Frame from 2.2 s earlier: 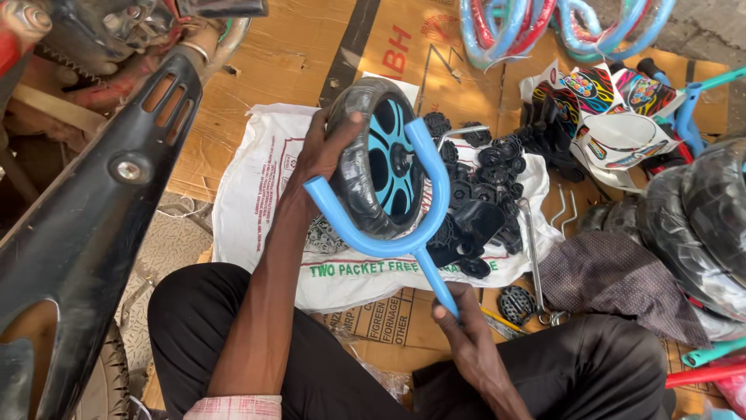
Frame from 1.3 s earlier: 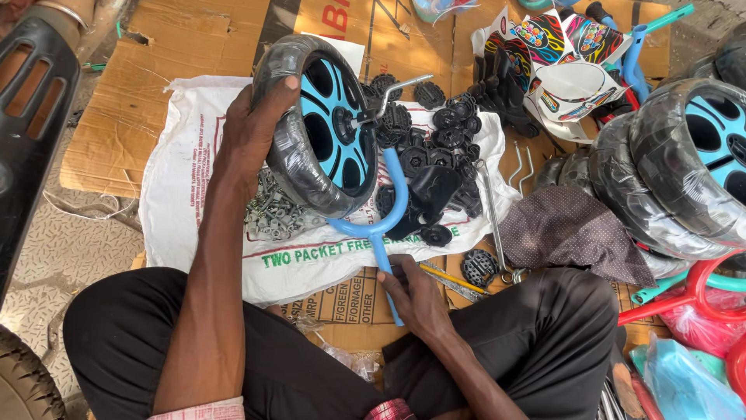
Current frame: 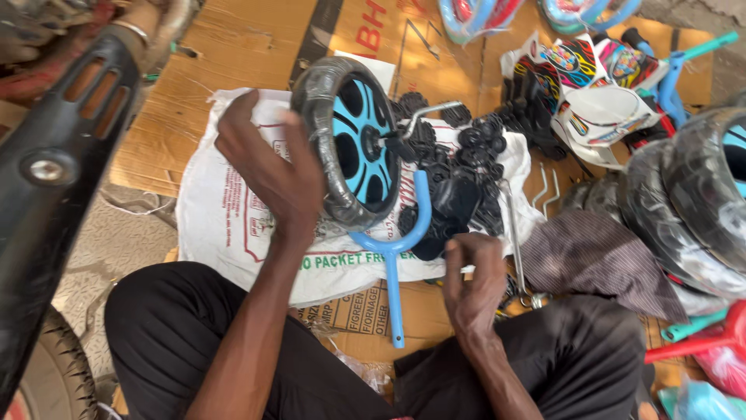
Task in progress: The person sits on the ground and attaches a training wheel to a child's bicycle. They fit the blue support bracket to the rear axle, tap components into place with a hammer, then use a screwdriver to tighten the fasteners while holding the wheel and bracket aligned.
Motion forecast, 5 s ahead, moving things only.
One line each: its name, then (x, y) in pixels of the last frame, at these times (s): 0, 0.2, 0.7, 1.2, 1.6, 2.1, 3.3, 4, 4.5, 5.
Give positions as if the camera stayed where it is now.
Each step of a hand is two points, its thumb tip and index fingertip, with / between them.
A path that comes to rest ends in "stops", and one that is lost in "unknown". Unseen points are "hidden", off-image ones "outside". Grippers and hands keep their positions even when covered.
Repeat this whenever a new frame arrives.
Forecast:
black and blue wheel with crank axle: (347, 142) (347, 142) (347, 142) (438, 116) (460, 118) (540, 82) (523, 10) (516, 14) (489, 14) (462, 18)
blue U-shaped metal fork: (390, 247) (390, 247) (390, 247) (390, 247) (391, 244) (370, 213) (355, 149) (358, 155) stops
left hand: (286, 115)/(260, 98) (284, 137)/(290, 146) (306, 150)/(322, 147) (353, 140)/(333, 131) (363, 208)/(334, 202) (370, 149)/(365, 154) (365, 107)/(359, 83) (364, 96)/(328, 37) (364, 106)/(337, 50) (351, 102)/(353, 70)
right hand: (453, 243)/(461, 239) (431, 196)/(438, 185) (401, 157)/(405, 130) (466, 153)/(479, 130) (492, 149)/(491, 136) (574, 123)/(565, 106) (558, 39)/(565, 21) (552, 39)/outside (538, 31)/(527, 10) (516, 41)/(507, 24)

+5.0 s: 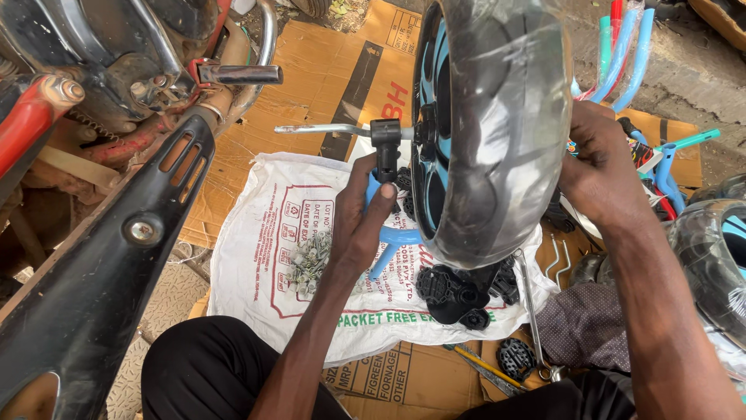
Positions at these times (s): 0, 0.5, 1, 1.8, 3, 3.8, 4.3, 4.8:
black and blue wheel with crank axle: (490, 128) (478, 135) (486, 132) (435, 131) (438, 137) (446, 139) (462, 139) (432, 139)
blue U-shaped metal fork: (395, 234) (387, 227) (383, 230) (374, 227) (370, 225) (376, 229) (380, 238) (367, 230)
left hand: (391, 186)/(392, 158) (377, 178)/(384, 153) (358, 158)/(395, 161) (328, 150)/(366, 175) (327, 150)/(362, 176) (343, 153)/(377, 149) (363, 151)/(388, 148) (335, 157)/(363, 159)
right hand: (532, 145)/(525, 132) (515, 171)/(509, 145) (516, 173)/(514, 141) (487, 158)/(483, 129) (476, 179)/(467, 154) (478, 212)/(481, 162) (477, 207)/(473, 161) (467, 194)/(465, 144)

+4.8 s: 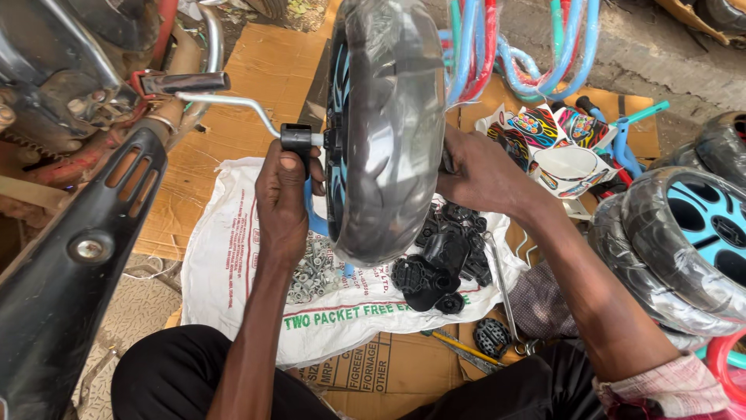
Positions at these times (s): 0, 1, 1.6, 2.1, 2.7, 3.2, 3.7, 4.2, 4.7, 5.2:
black and blue wheel with crank axle: (385, 131) (393, 130) (379, 134) (379, 135) (383, 138) (395, 145) (399, 136) (372, 121) (377, 139) (378, 145)
blue U-shaped metal fork: (319, 224) (327, 226) (317, 228) (320, 224) (319, 227) (321, 228) (323, 225) (339, 234) (356, 243) (367, 245)
left hand: (286, 155)/(318, 155) (297, 157)/(327, 157) (277, 153)/(313, 153) (282, 153)/(314, 149) (280, 156)/(314, 150) (287, 157)/(323, 157) (302, 156)/(330, 152) (336, 192)/(356, 161) (357, 198)/(365, 182) (362, 200)/(361, 186)
right hand: (426, 182)/(420, 132) (473, 10)/(454, 23) (436, 138)/(433, 115) (426, 162)/(418, 138) (429, 173)/(417, 144) (423, 48)/(422, 46) (520, 20)/(504, 38) (417, 88)/(425, 6) (521, 145)/(517, 143) (507, 327)/(517, 321)

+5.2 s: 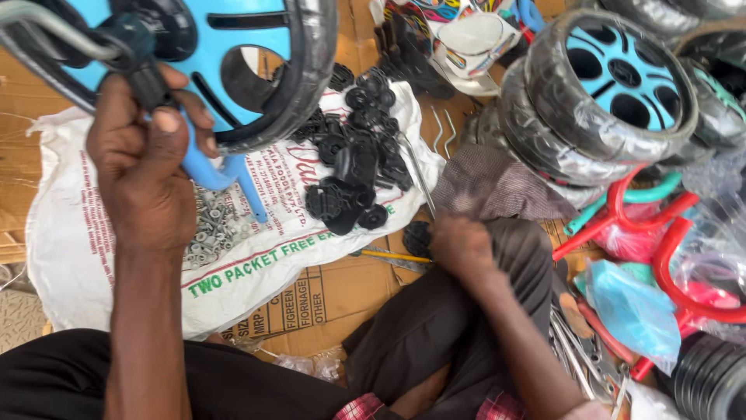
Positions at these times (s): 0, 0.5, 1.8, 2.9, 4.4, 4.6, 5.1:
black and blue wheel with crank axle: (169, 23) (179, 21) outside outside outside outside outside
blue U-shaped metal fork: (216, 175) (216, 172) (230, 131) (228, 129) (206, 117) (208, 125) (196, 119)
hammer with dark handle: hidden hidden (435, 61) outside outside (223, 11) outside
left hand: (173, 114)/(181, 96) (194, 120)/(190, 93) (256, 129)/(233, 53) (254, 130)/(242, 53) (241, 98)/(192, 73) (247, 97)/(206, 79) (234, 96)/(179, 75)
right hand: (435, 221)/(443, 212) (551, 238)/(551, 233) (443, 111)/(454, 28) outside outside (251, 72)/outside outside

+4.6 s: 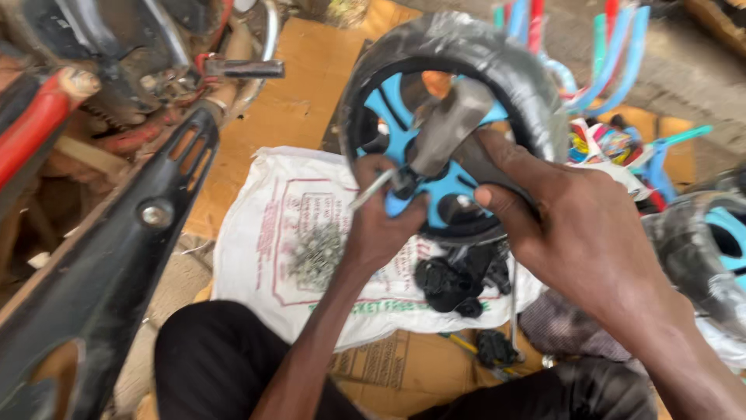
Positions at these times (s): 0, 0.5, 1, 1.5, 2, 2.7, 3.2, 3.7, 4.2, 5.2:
black and blue wheel with crank axle: (452, 128) (440, 123) (454, 128) (433, 122) (438, 124) (385, 121) (415, 145) (409, 156) (412, 155) (427, 134)
blue U-shaped metal fork: (396, 204) (392, 199) (399, 203) (383, 199) (386, 202) (352, 217) (364, 226) (422, 256) (420, 257) (372, 220)
hammer with dark handle: (478, 157) (536, 117) (476, 159) (456, 164) (456, 160) (508, 340) (559, 324) (610, 245) (530, 204) (529, 285)
left hand: (431, 194)/(410, 175) (425, 192)/(396, 168) (429, 201)/(400, 175) (417, 193)/(389, 172) (416, 193)/(395, 175) (277, 145)/(337, 177) (324, 131)/(347, 157) (367, 169)/(366, 155) (390, 167)/(389, 141) (353, 108)/(371, 143)
right hand: (481, 196)/(487, 136) (524, 158)/(552, 88) (483, 200)/(496, 136) (467, 204)/(473, 145) (461, 204)/(469, 142) (506, 355)/(506, 339) (538, 349)/(551, 324) (572, 261)/(602, 232) (553, 222)/(553, 186) (509, 285)/(512, 284)

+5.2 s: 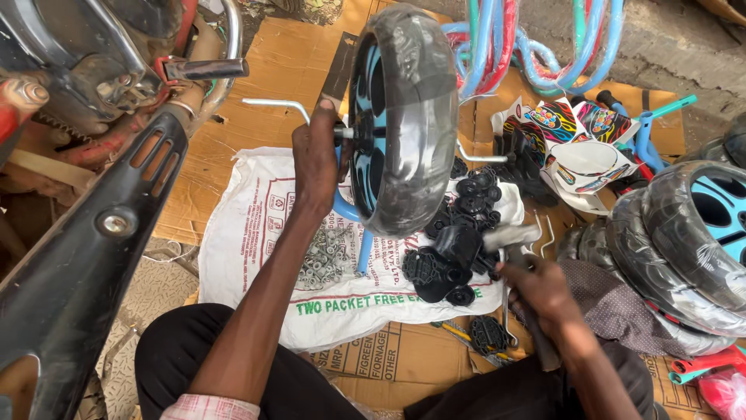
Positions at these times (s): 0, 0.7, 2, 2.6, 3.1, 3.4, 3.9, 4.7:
black and blue wheel with crank axle: (401, 121) (414, 131) (317, 111) (318, 110) (313, 113) (333, 112) (327, 109) (351, 109)
blue U-shaped metal fork: (352, 213) (353, 214) (331, 205) (344, 202) (347, 201) (362, 205) (360, 201) (387, 204)
hammer with dark handle: (519, 268) (498, 278) (512, 253) (508, 262) stops
large black plastic cover: (446, 259) (446, 259) (446, 259) (375, 232) (456, 248) (461, 257) (461, 257) hidden
left hand: (322, 100)/(345, 135) (320, 116)/(352, 145) (290, 122)/(315, 124) (360, 159)/(339, 106) (375, 171)/(344, 108) (394, 181)/(370, 114) (388, 181)/(369, 115) (418, 185)/(399, 126)
right hand: (500, 269)/(504, 268) (407, 221)/(435, 212) (502, 280)/(517, 259) (378, 277)/(378, 245) (451, 257)/(451, 242) (358, 279)/(352, 271) (348, 270)/(347, 266) (412, 183)/(412, 171)

